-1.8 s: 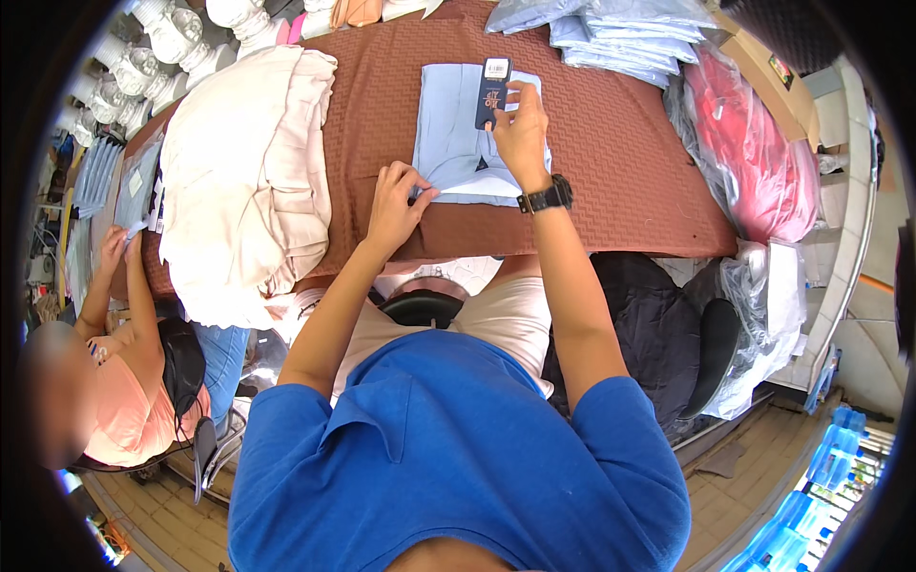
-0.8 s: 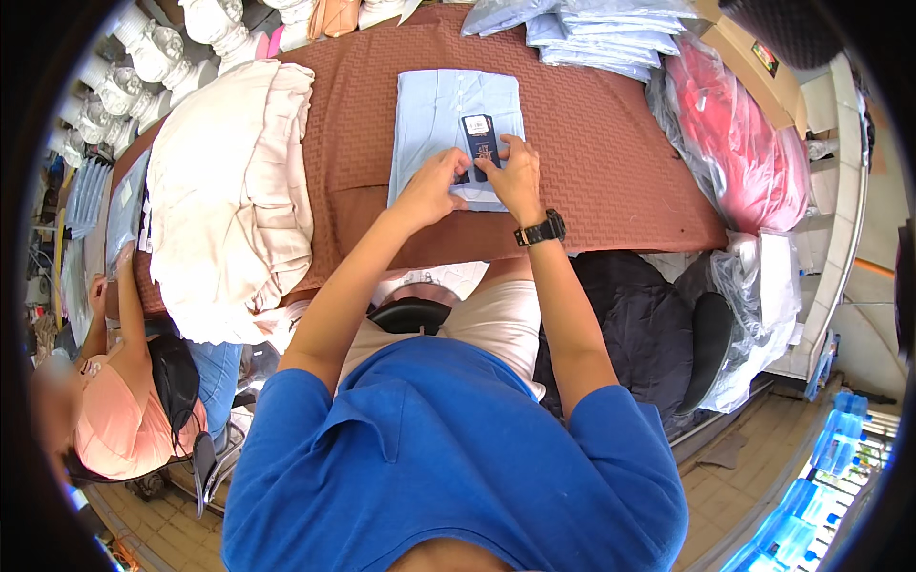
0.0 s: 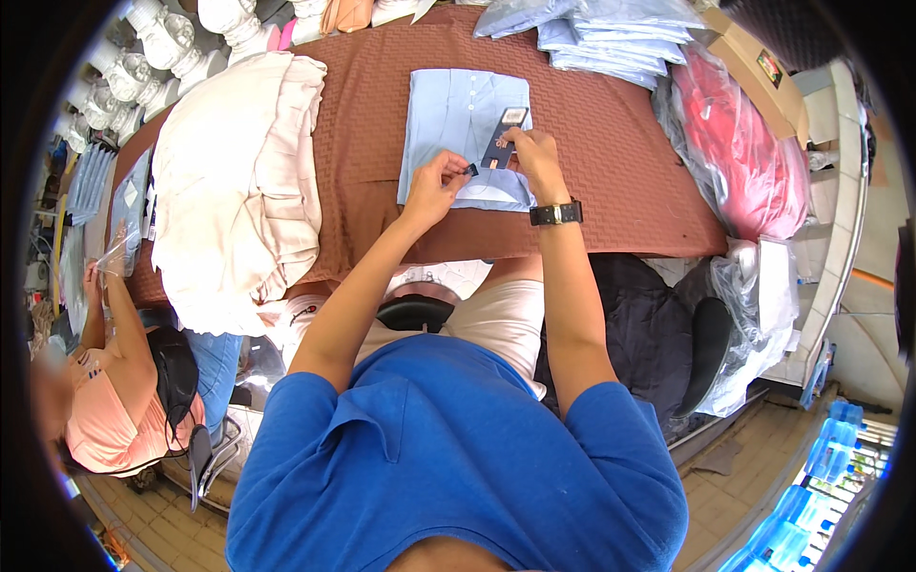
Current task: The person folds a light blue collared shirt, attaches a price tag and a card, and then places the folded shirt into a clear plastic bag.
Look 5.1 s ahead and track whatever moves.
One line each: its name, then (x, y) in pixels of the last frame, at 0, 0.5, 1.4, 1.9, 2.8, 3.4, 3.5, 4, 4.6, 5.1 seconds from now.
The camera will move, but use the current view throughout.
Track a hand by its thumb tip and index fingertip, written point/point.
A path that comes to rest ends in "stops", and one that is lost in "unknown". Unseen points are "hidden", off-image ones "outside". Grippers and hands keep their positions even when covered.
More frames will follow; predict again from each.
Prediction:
navy price tag with card: (505, 137) (508, 122) (476, 118) stops
left hand: (467, 175)/(465, 166) (469, 178)/(470, 167) (451, 144)/(440, 127) (412, 161)/(403, 158) (416, 163)/(401, 162) (415, 185)/(401, 192) (415, 187)/(402, 191) (485, 209)/(492, 175) (500, 212)/(493, 195) (469, 135)/(466, 104)
right hand: (508, 132)/(507, 137) (509, 125)/(514, 126) (524, 137)/(526, 121) (546, 160)/(549, 158) (525, 149)/(539, 140) (526, 172)/(534, 182) (527, 176)/(534, 183) (516, 195)/(521, 175) (533, 213)/(534, 208) (482, 132)/(479, 105)

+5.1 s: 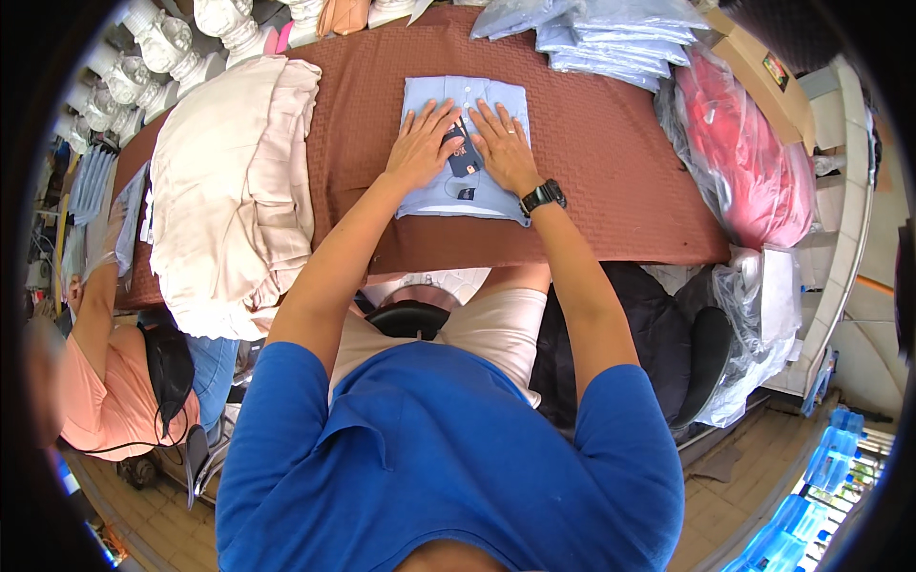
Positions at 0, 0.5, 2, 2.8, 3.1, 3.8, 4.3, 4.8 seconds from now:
folded light blue shirt: (464, 144) (464, 144) (464, 144) (466, 147) (466, 179) stops
navy price tag with card: (459, 146) (459, 146) (459, 146) (477, 129) (481, 167) stops
clear plastic bag: hidden hidden hidden hidden hidden outside (525, 47) (452, 63)
left hand: (461, 140)/(458, 107) (445, 185)/(440, 148) (457, 172)/(451, 139) (413, 203)/(404, 213) (411, 237)/(388, 236) (510, 200)/(505, 158) (473, 35)/outside (446, 16)/(440, 22)
right hand: (474, 136)/(472, 108) (475, 148)/(472, 119) (543, 73)/(574, 66) (524, 188)/(533, 199) (522, 235)/(543, 236) (570, 4)/outside (543, 11)/(533, 24) (503, 3)/(503, 5)

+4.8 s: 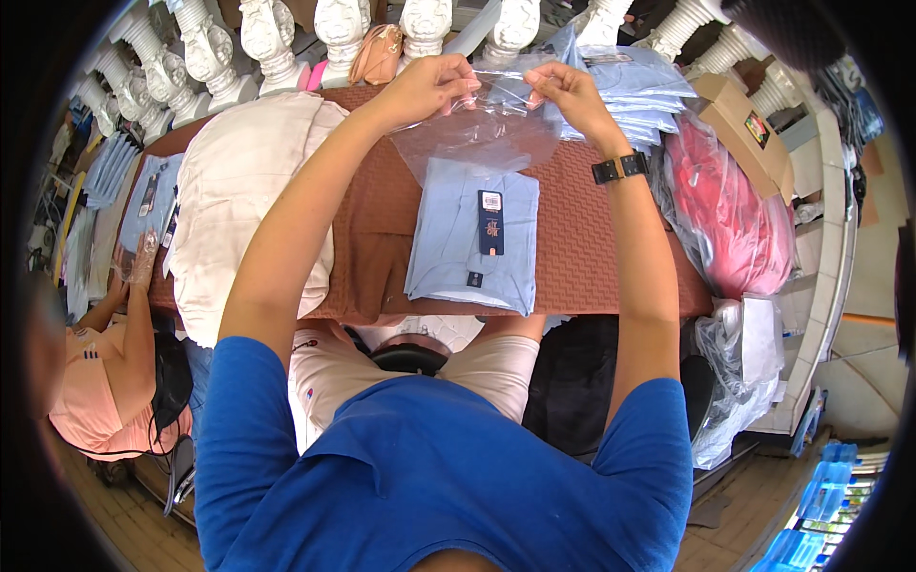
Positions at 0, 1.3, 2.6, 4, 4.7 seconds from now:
folded light blue shirt: (474, 233) (474, 233) (489, 245) stops
clear plastic bag: (477, 129) (434, 131) (442, 134) (445, 139) (439, 127)
left hand: (479, 86)/(472, 91) (442, 179)/(464, 166) (461, 181)/(491, 162) (483, 176)/(507, 150) (426, 149)/(443, 108)
right hand: (526, 79)/(525, 80) (522, 162)/(530, 167) (534, 211)/(530, 204) (541, 201)/(524, 197) (547, 208)/(529, 202)

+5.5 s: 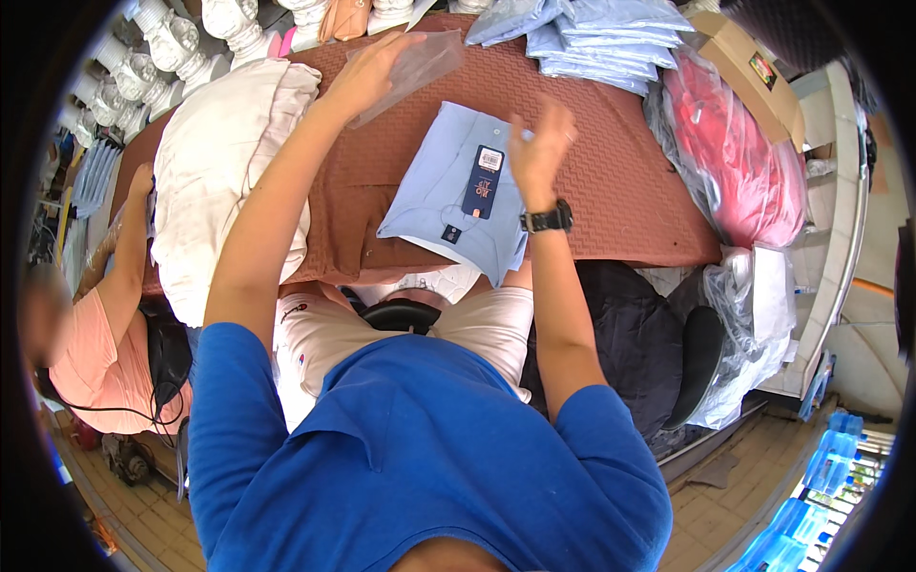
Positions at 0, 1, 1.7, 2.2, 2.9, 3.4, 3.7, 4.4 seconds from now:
navy price tag with card: (484, 182) (484, 182) (479, 181) (473, 180) (467, 188) stops
clear plastic bag: (408, 71) (446, 56) (440, 58) (419, 82) (458, 82) (462, 82) (468, 81) (462, 86)
left hand: (384, 72)/(424, 38) (450, 115)/(491, 86) (440, 97)/(483, 73) (478, 117)/(498, 83) (505, 135)/(539, 112) (504, 142)/(537, 120) (504, 145)/(538, 127) (495, 150)/(526, 133)
right hand: (518, 121)/(536, 103) (517, 137)/(541, 129) (522, 145)/(525, 135) (516, 141)/(519, 131) (518, 136)/(520, 116) (524, 138)/(523, 122) (523, 139)/(526, 124) (521, 163)/(530, 149)

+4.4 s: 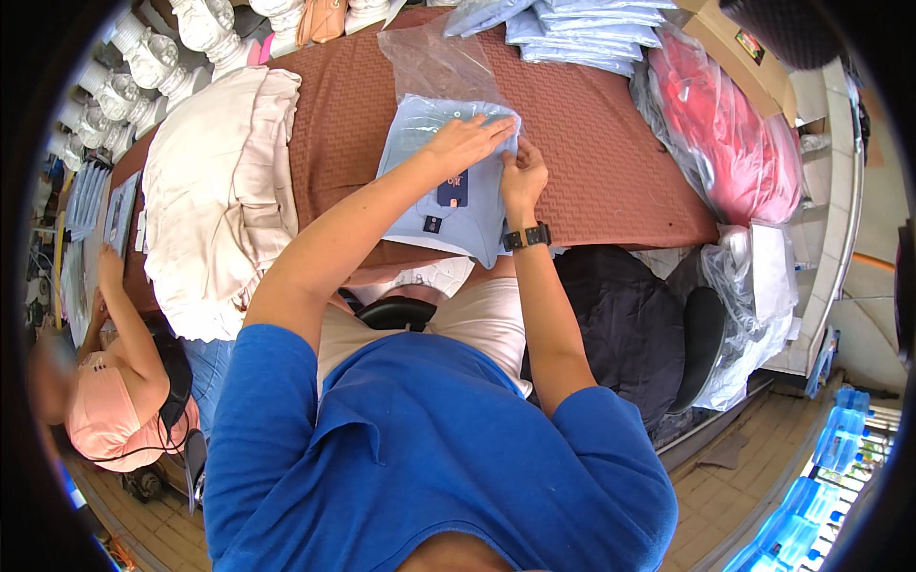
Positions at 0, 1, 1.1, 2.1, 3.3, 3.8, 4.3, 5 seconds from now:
folded light blue shirt: (448, 176) (445, 170) (449, 170) (456, 169) (468, 169) (474, 155) (465, 159) (458, 160)
navy price tag with card: (454, 186) (456, 179) (461, 166) (469, 155) (478, 154) (485, 146) (473, 150) (463, 148)
clear plastic bag: (444, 79) (450, 86) (456, 84) (448, 82) (434, 82) (442, 73) (446, 70) (424, 74)
left hand: (481, 141)/(512, 122) (451, 158)/(488, 148) (455, 166)/(483, 155) (415, 193)/(424, 195) (449, 190)/(443, 194) (425, 126)/(428, 119) (415, 112)/(415, 100) (406, 137)/(420, 129)
right hand: (508, 152)/(518, 137) (505, 139)/(528, 138) (508, 140)/(526, 137) (505, 198)/(499, 198) (494, 195)/(493, 184) (499, 189)/(497, 180) (469, 196)/(479, 184) (463, 192)/(472, 179)

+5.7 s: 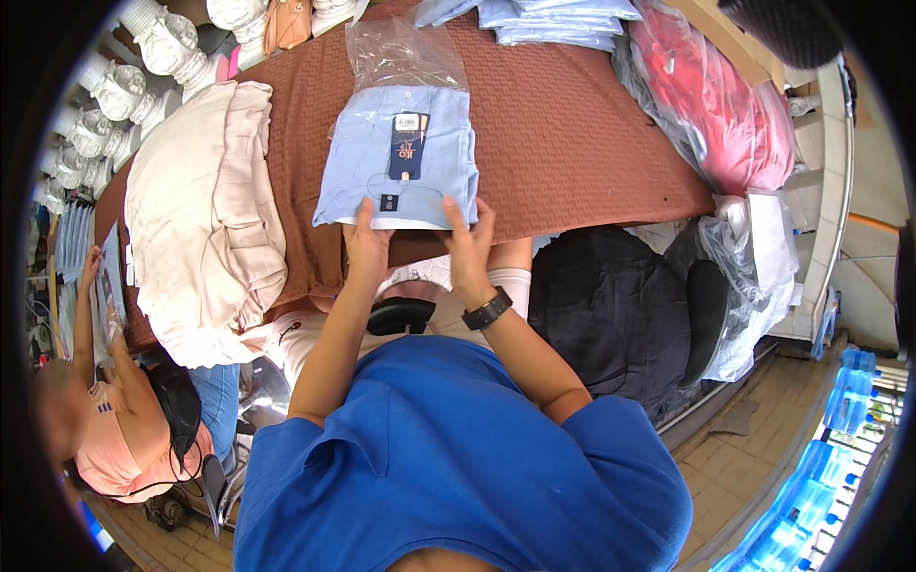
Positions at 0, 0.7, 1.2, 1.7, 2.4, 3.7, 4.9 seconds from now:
folded light blue shirt: (402, 159) (401, 158) (396, 157) (385, 151) (380, 145) (403, 149) (400, 155)
navy price tag with card: (408, 146) (411, 146) (407, 146) (397, 141) (391, 134) (414, 140) (411, 143)
clear plastic bag: (406, 71) (411, 72) (415, 67) (412, 68) (412, 66) (430, 64) (421, 68)
left hand: (368, 197)/(370, 186) (406, 193)/(409, 186) (403, 196)/(404, 183) (380, 192)/(384, 183) (359, 185)/(369, 172) (411, 189)/(408, 172) (407, 180)/(380, 174)
right hand: (451, 198)/(461, 192) (452, 197)/(462, 189) (483, 150)/(492, 136) (455, 128)/(465, 119) (444, 109)/(441, 102) (475, 139)/(481, 115) (431, 137)/(413, 135)

